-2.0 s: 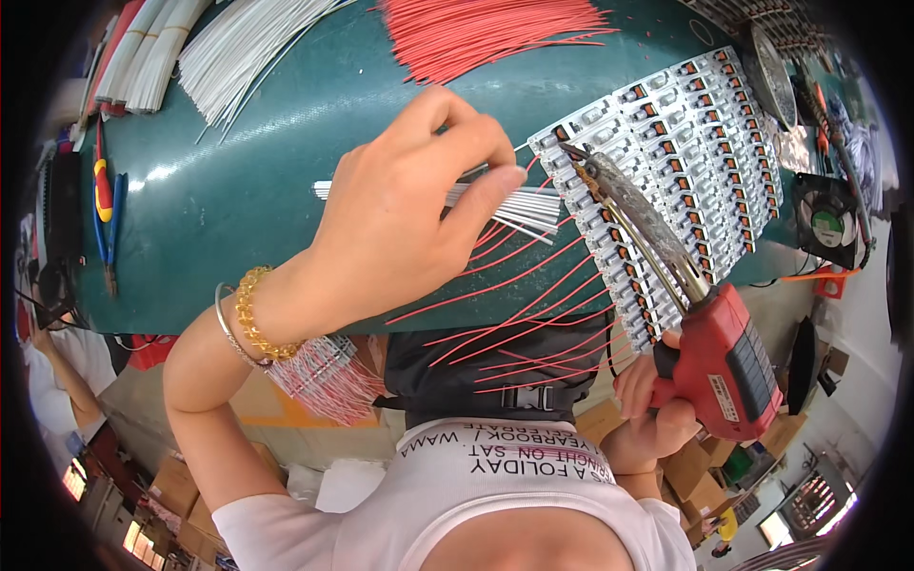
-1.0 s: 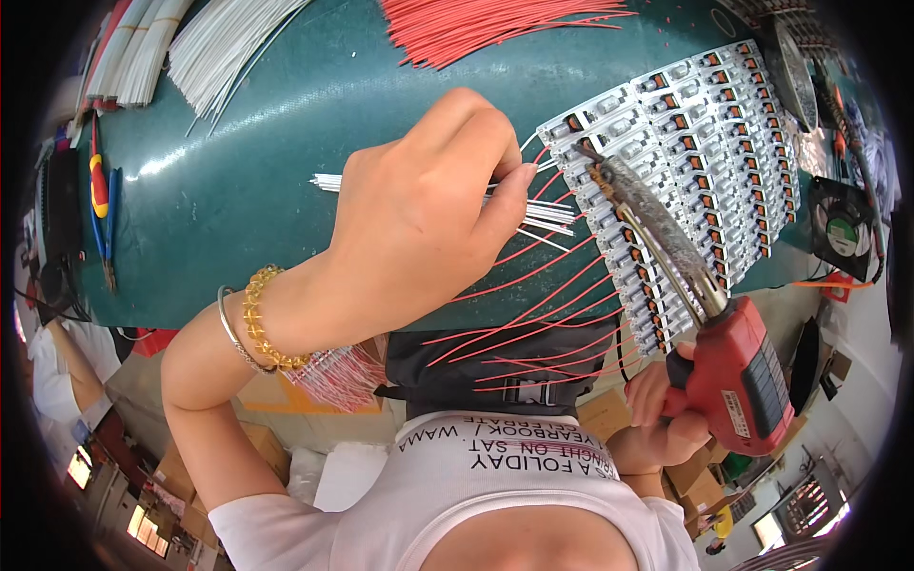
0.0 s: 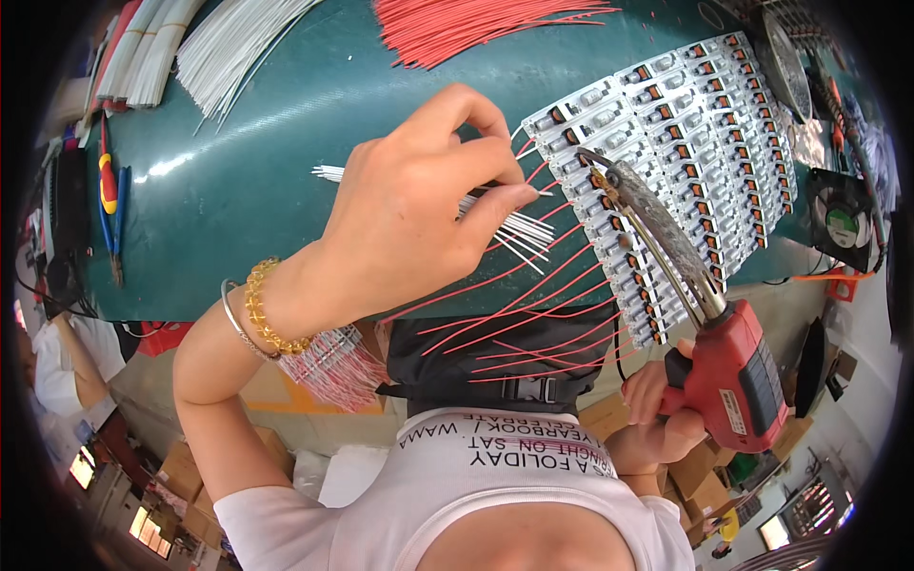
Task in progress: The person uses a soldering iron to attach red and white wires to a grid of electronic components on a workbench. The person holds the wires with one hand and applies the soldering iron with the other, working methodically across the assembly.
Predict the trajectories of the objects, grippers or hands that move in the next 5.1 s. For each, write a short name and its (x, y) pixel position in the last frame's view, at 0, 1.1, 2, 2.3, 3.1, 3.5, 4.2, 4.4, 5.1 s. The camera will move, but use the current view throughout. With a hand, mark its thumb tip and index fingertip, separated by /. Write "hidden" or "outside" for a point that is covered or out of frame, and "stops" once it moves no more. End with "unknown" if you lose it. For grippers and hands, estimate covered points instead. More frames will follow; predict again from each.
red soldering gun: (723, 357) (727, 368) (711, 375) (713, 381) (705, 383) (713, 389) (700, 391) (712, 400) (715, 407)
small bunch of white wires: (443, 203) (458, 221) (463, 239) (467, 239) (473, 245) (472, 246) (483, 261) (484, 261) (490, 274)
left hand: (501, 185)/(494, 179) (519, 206)/(510, 199) (518, 204)/(509, 205) (520, 204)/(511, 204) (527, 219)/(521, 217) (527, 219)/(521, 215) (539, 235)/(533, 233) (540, 233)/(535, 232) (547, 252)/(546, 251)
right hand: (693, 435)/(675, 328) (698, 434)/(682, 335) (670, 435)/(667, 362) (673, 441)/(672, 356) (675, 443)/(665, 362) (680, 450)/(672, 358) (674, 447)/(667, 378) (676, 455)/(668, 375) (687, 462)/(675, 376)

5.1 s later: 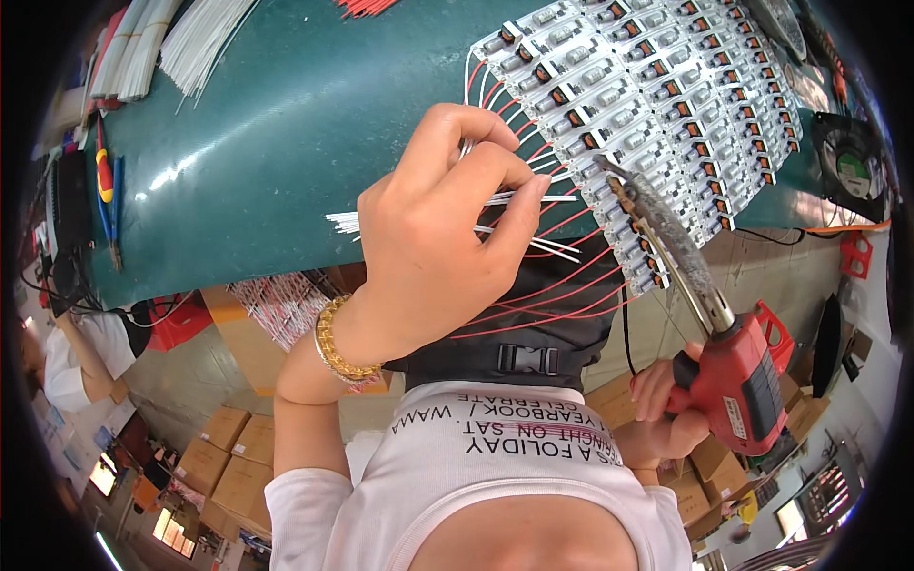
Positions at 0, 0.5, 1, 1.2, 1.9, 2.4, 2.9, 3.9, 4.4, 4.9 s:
red soldering gun: (731, 368) (731, 374) (723, 372) (723, 370) (714, 377) (726, 382) (731, 372) (732, 382) (713, 396) (714, 402)
small bunch of white wires: (457, 211) (457, 212) (459, 213) (460, 213) (471, 225) (470, 226) (463, 204) (397, 249) (511, 254) (511, 264)
left hand: (519, 186)/(516, 181) (522, 187)/(515, 181) (521, 186)/(514, 181) (519, 186)/(515, 182) (532, 201)/(528, 197) (531, 200)/(528, 196) (524, 173)/(531, 167) (424, 224)/(427, 221) (548, 230)/(535, 233) (559, 227)/(540, 234)
right hand: (701, 434)/(684, 334) (687, 439)/(676, 352) (687, 431)/(680, 343) (689, 431)/(684, 337) (680, 441)/(673, 359) (687, 441)/(685, 346) (699, 432)/(693, 340) (700, 439)/(692, 346) (681, 469)/(681, 379) (680, 458)/(679, 371)

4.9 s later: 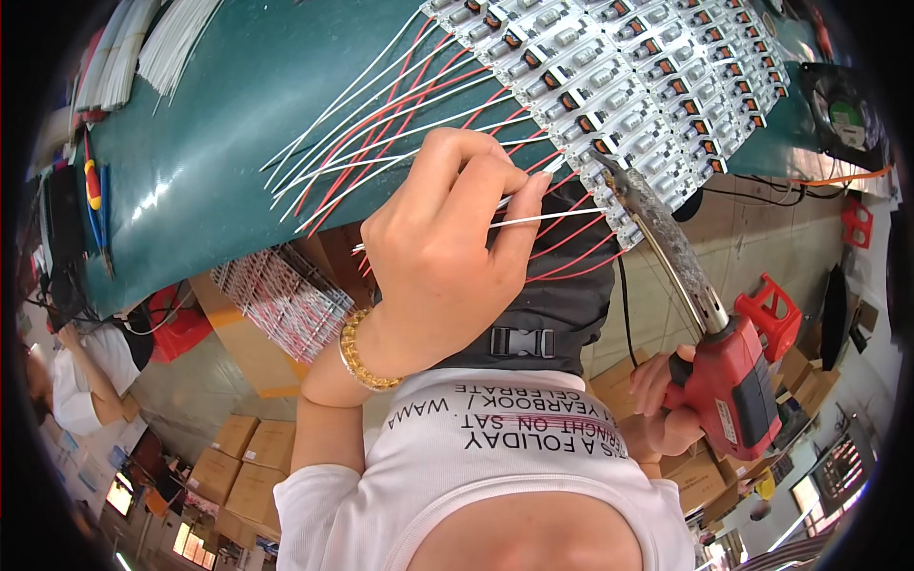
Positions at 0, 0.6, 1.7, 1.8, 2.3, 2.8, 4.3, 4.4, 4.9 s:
red soldering gun: (725, 370) (725, 366) (712, 369) (717, 373) (721, 375) (733, 385) (705, 394) (710, 396) (729, 395)
small bunch of white wires: (483, 224) (486, 224) (503, 243) (503, 243) (504, 244) (514, 270) (531, 269) stops
left hand: (532, 181)/(510, 187) (528, 182)/(514, 187) (541, 201)/(536, 201) (538, 201)/(533, 202) (542, 202)/(532, 204) (550, 222)/(556, 213) (557, 239)/(561, 231) (559, 238)/(561, 232) (563, 247)/(559, 236)
right hand: (693, 435)/(684, 338) (689, 428)/(685, 334) (677, 436)/(671, 349) (685, 434)/(676, 349) (688, 436)/(682, 337) (693, 444)/(693, 339) (674, 448)/(681, 371) (682, 449)/(681, 371) (698, 454)/(695, 358)

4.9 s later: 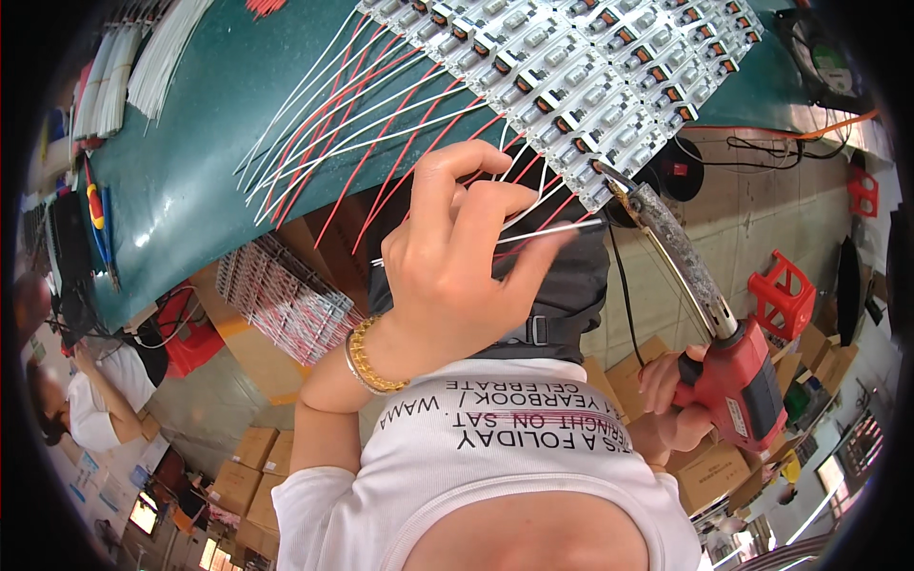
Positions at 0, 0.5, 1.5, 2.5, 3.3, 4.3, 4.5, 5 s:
red soldering gun: (735, 371) (721, 385) (753, 361) (850, 225) (780, 105) (774, 102) (762, 77) (772, 118)
small bunch of white wires: (497, 241) (517, 240) hidden hidden hidden hidden hidden hidden
small bunch of white wires: hidden hidden hidden (159, 21) outside (379, 2) (378, 1) (388, 0)
left hand: (532, 219)/(523, 206) (547, 227)/(542, 226) (516, 239)/(509, 240) (157, 16)/(153, 22) outside outside outside outside
right hand: (705, 438)/(696, 333) (700, 440)/(691, 346) (714, 423)/(723, 308) (823, 257)/(833, 191) (782, 177)/(754, 108) (757, 160)/(737, 114) (769, 137)/(718, 90) (781, 175)/(727, 128)

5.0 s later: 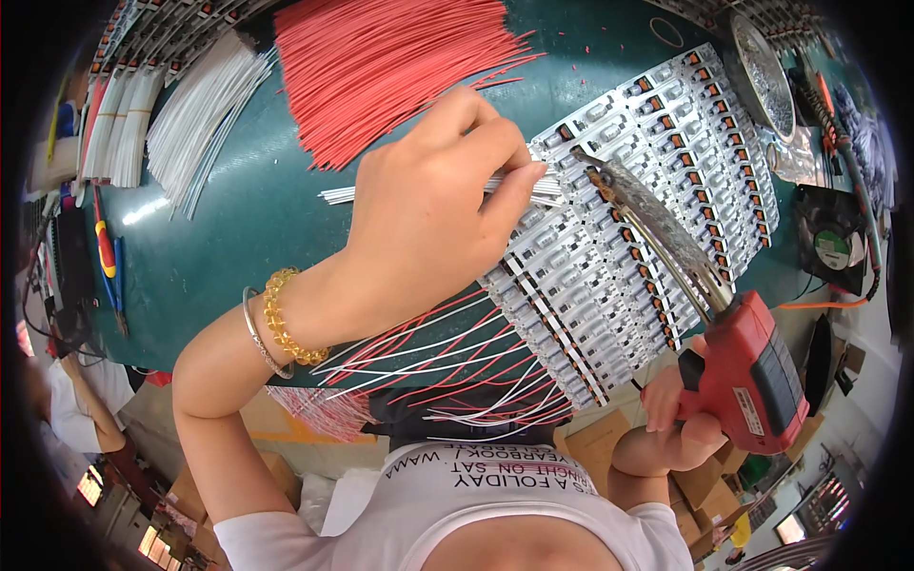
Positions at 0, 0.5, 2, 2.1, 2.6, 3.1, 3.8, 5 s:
red soldering gun: (737, 354) (719, 341) (712, 356) (723, 371) (730, 379) (722, 375) (723, 376) (710, 373)
small bunch of white wires: (448, 190) (443, 189) (451, 207) (457, 208) (466, 218) (465, 230) stops
left hand: (516, 174)/(507, 166) (510, 175)/(503, 168) (524, 194)/(520, 199) (526, 193)/(522, 198) (536, 206)/(528, 204) (538, 211)/(527, 211) stops
right hand: (711, 424)/(703, 334) (698, 412)/(685, 342) (692, 416)/(683, 355) (693, 431)/(688, 352) (700, 452)/(688, 347) (693, 443)/(687, 360) (694, 446)/(686, 354) (681, 441)/(676, 349)

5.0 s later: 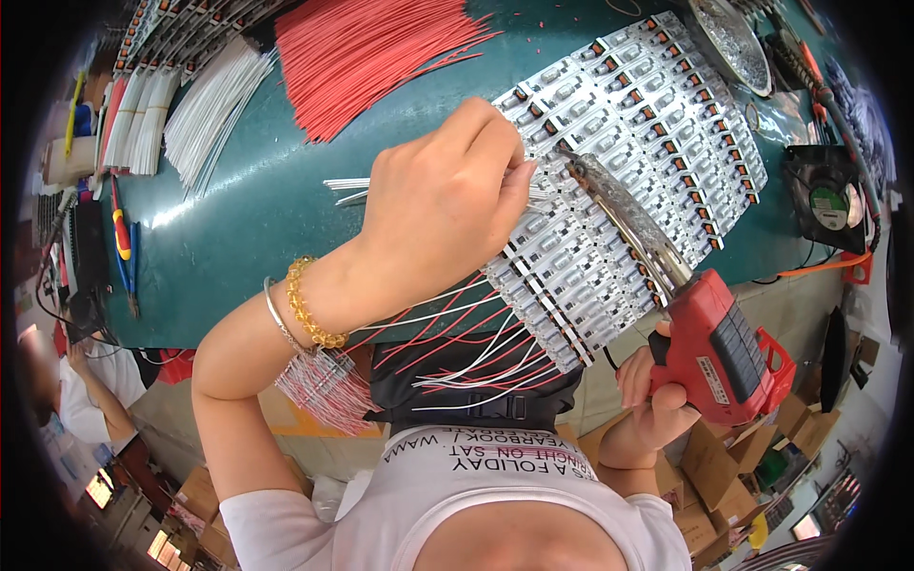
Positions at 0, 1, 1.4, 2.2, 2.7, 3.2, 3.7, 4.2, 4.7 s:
red soldering gun: (703, 331) (709, 343) (712, 353) (712, 363) (717, 369) (712, 370) (723, 382) (695, 383) (714, 385)
small bunch of white wires: (437, 188) (451, 199) (449, 199) (463, 211) (462, 210) (471, 212) (484, 259) stops
left hand: (512, 170)/(500, 170) (519, 183)/(515, 183) (521, 181)/(516, 183) (534, 199)/(530, 198) (530, 200)/(527, 201) (529, 207)/(531, 195) (547, 223)/(543, 230) (547, 224)/(543, 236) (548, 219)/(540, 227)
right hand: (674, 402)/(667, 313) (688, 411)/(671, 329) (679, 412)/(674, 333) (687, 427)/(674, 342) (680, 436)/(675, 348) (688, 438)/(681, 343) (693, 443)/(685, 355) (663, 436)/(664, 370) (681, 447)/(675, 358)

